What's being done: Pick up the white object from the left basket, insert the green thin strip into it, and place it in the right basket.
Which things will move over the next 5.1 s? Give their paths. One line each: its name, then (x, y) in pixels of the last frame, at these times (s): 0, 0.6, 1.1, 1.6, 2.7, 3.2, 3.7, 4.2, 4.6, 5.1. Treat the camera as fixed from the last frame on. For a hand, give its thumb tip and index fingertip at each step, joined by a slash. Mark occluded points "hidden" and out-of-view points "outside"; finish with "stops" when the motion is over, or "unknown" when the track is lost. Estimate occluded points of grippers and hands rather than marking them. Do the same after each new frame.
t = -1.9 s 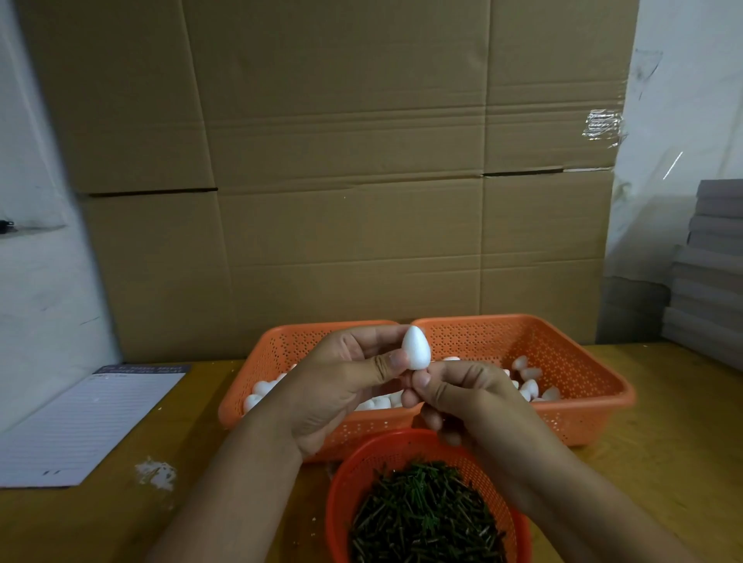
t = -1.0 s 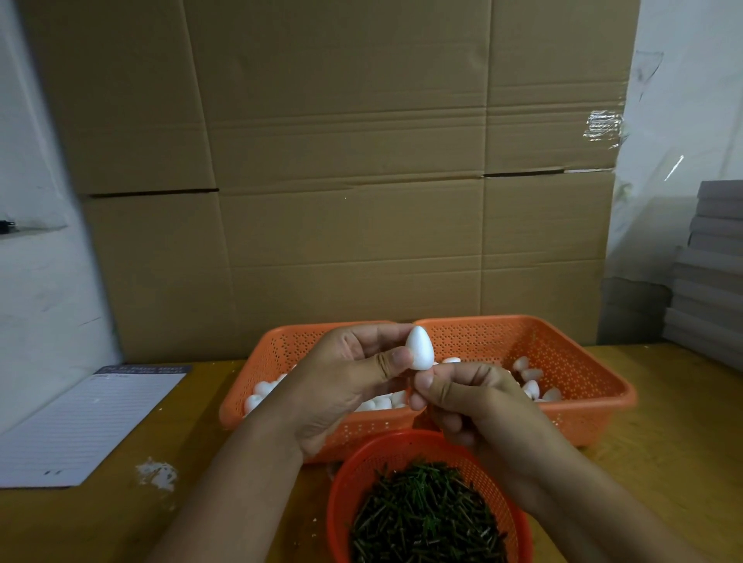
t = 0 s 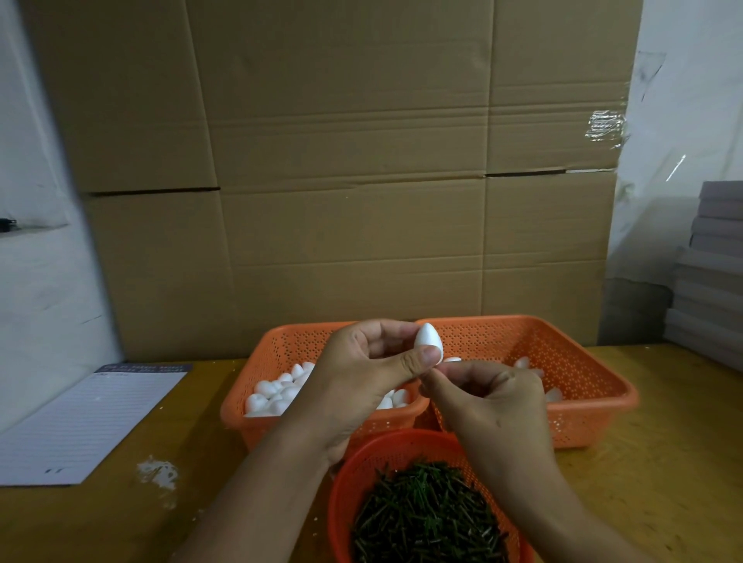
white foam egg: (428, 342) (420, 338) (464, 313) (508, 371) (502, 380) stops
left hand: (435, 350)/(431, 334) (417, 345)/(425, 332) (345, 346)/(346, 326) (346, 389)/(352, 415) (355, 393)/(357, 384) (354, 369)/(366, 364) (378, 381)/(384, 398) (384, 386)/(378, 408) (379, 385)/(368, 419) (380, 383)/(348, 416)
right hand: (420, 366)/(417, 383) (419, 362)/(409, 380) (473, 338)/(470, 352) (528, 376)/(535, 396) (410, 505)/(394, 481) (408, 498)/(394, 482) (404, 464)/(395, 468) (390, 462)/(386, 468) (404, 475)/(376, 474) (388, 469)/(376, 459)

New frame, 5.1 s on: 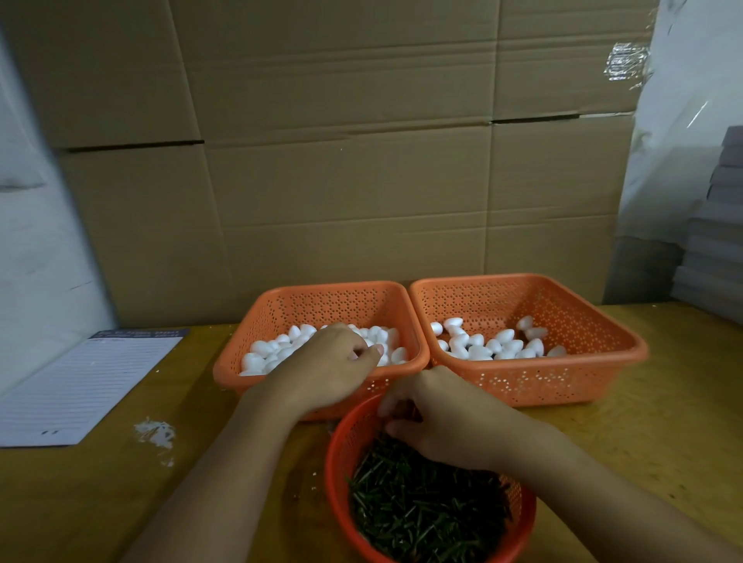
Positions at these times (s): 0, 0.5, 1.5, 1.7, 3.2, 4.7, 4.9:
white foam egg: hidden (358, 346) (354, 347) (364, 346) (352, 331) (346, 322) (358, 326)
left hand: (377, 341)/(345, 374) (390, 348)/(392, 347) (350, 342)/(359, 328) (362, 341)/(372, 325) (348, 311)/(362, 327) (337, 299)/(366, 328) (363, 321)/(367, 325)
right hand: (386, 424)/(373, 415) (395, 419)/(381, 402) (397, 379)/(395, 381) (404, 378)/(401, 373) stops

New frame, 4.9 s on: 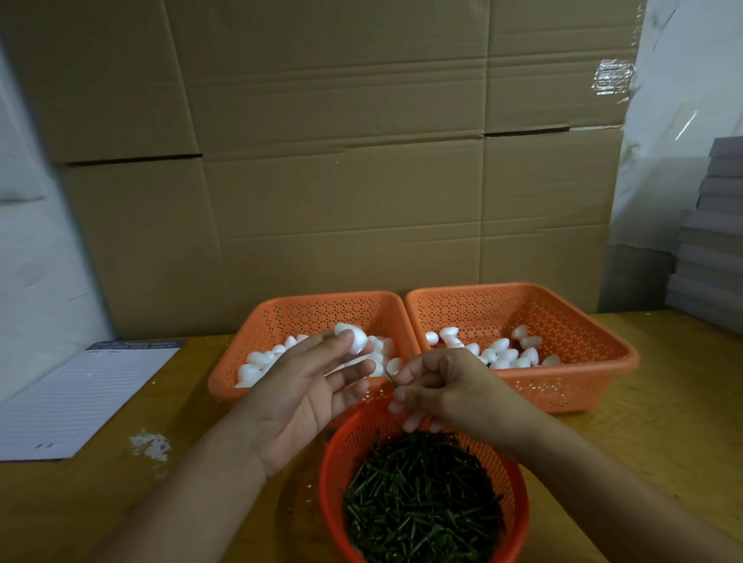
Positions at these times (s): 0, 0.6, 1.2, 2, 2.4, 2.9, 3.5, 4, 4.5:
white foam egg: (352, 338) (360, 341) (372, 354) (375, 353) (371, 346) (378, 351) (379, 354) (372, 356) (387, 372)
thin green strip: (390, 377) (388, 352) (393, 356) (395, 353) (394, 345) (397, 347) (397, 353) hidden hidden
left hand: (357, 333)/(361, 337) (367, 336)/(373, 333) (377, 359)/(380, 342) (379, 361)/(378, 347) (372, 351)/(374, 341) (380, 356)/(382, 347) (381, 363)/(383, 350) (377, 354)/(376, 348) (390, 374)/(387, 360)
right hand: (395, 391)/(398, 387) (399, 355)/(388, 362) (402, 355)/(390, 350) (401, 347)/(393, 356) (408, 338)/(400, 346) (404, 341)/(399, 350) (401, 341)/(398, 368) (390, 369)/(382, 382) (393, 392)/(387, 406)

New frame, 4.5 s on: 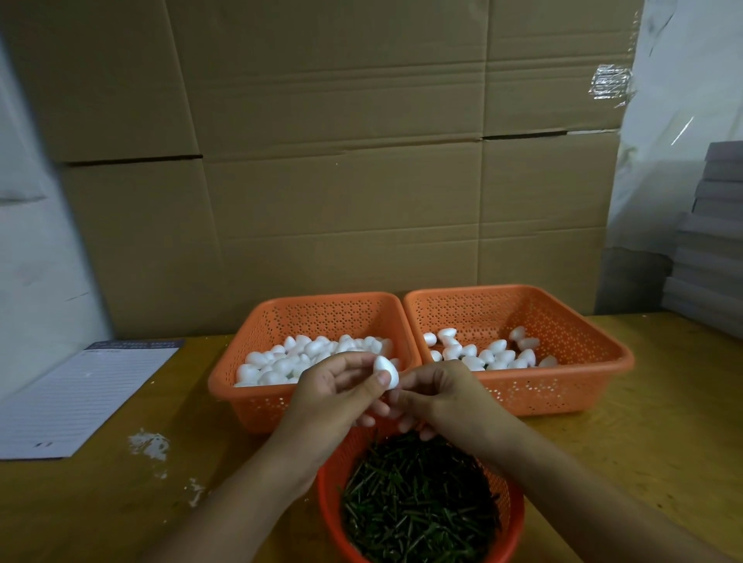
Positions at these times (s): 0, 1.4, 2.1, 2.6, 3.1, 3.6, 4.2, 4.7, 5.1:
white foam egg: (385, 371) (387, 365) (383, 362) (384, 363) (385, 363) (385, 361) (449, 310) hidden hidden
left hand: (388, 373)/(385, 360) (390, 376)/(385, 356) (390, 371)/(382, 352) (386, 373)/(387, 355) (387, 373)/(385, 354) (390, 373)/(386, 352) (311, 326)/(323, 313) (325, 357)/(309, 392) (317, 358)/(280, 398)
right hand: (391, 392)/(385, 405) (390, 387)/(383, 403) (390, 384)/(381, 399) (392, 385)/(383, 400) (390, 385)/(380, 399) (390, 381)/(380, 398) (442, 329)/(429, 335) (458, 334)/(439, 329) (408, 380)/(397, 391)

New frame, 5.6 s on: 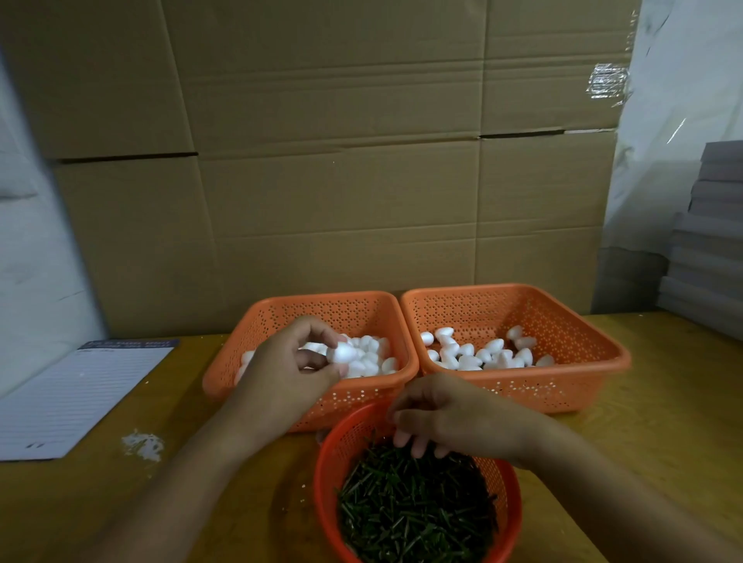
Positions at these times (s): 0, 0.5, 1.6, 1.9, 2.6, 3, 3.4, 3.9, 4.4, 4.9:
white foam egg: (342, 354) (365, 372) (366, 373) (365, 366) (358, 355) (360, 353) (360, 351) (357, 356) (364, 359) (365, 369)
left hand: (344, 367)/(338, 352) (381, 396)/(385, 354) (384, 382)/(386, 357) (370, 381)/(377, 358) (361, 351)/(379, 331) (362, 351)/(372, 327) (368, 360)/(372, 335) (364, 371)/(371, 336) (374, 369)/(378, 347) (377, 392)/(365, 362)
right hand: (394, 413)/(386, 425) (396, 416)/(390, 427) (395, 418)/(388, 427) (396, 418)/(388, 425) (395, 418)/(389, 427) (396, 420)/(389, 430) (391, 438)/(382, 430) (393, 455)/(378, 432) (392, 461)/(377, 434) (399, 470)/(377, 447)

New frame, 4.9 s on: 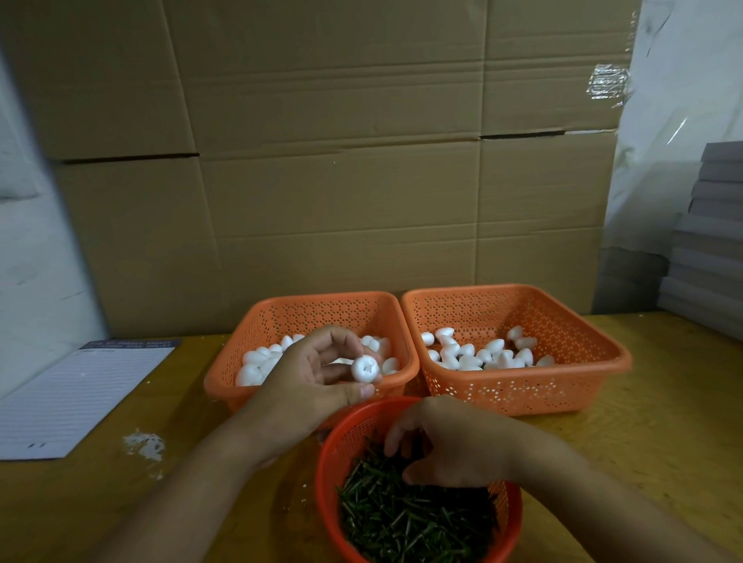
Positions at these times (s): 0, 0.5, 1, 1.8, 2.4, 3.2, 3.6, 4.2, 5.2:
white foam egg: (366, 369) (359, 354) (358, 356) (365, 361) (367, 364) (367, 364) (368, 365) (380, 356) (376, 350)
thin green strip: hidden hidden (385, 394) (407, 357) (393, 360) (388, 361) (388, 365) (382, 377) (380, 373)
left hand: (378, 391)/(366, 361) (370, 364)/(378, 337) (369, 369)/(379, 342) (373, 376)/(374, 348) (376, 384)/(374, 354) (375, 378)/(375, 352) (376, 379)/(373, 354) (373, 367)/(373, 340) (372, 357)/(384, 337)
right hand: (400, 470)/(378, 447) (394, 456)/(382, 458) (400, 396)/(387, 396) (417, 352)/(405, 345) (402, 353)/(394, 356) (386, 356)/(378, 375) (393, 365)/(384, 369) (376, 381)/(369, 392) (378, 376)/(367, 393)

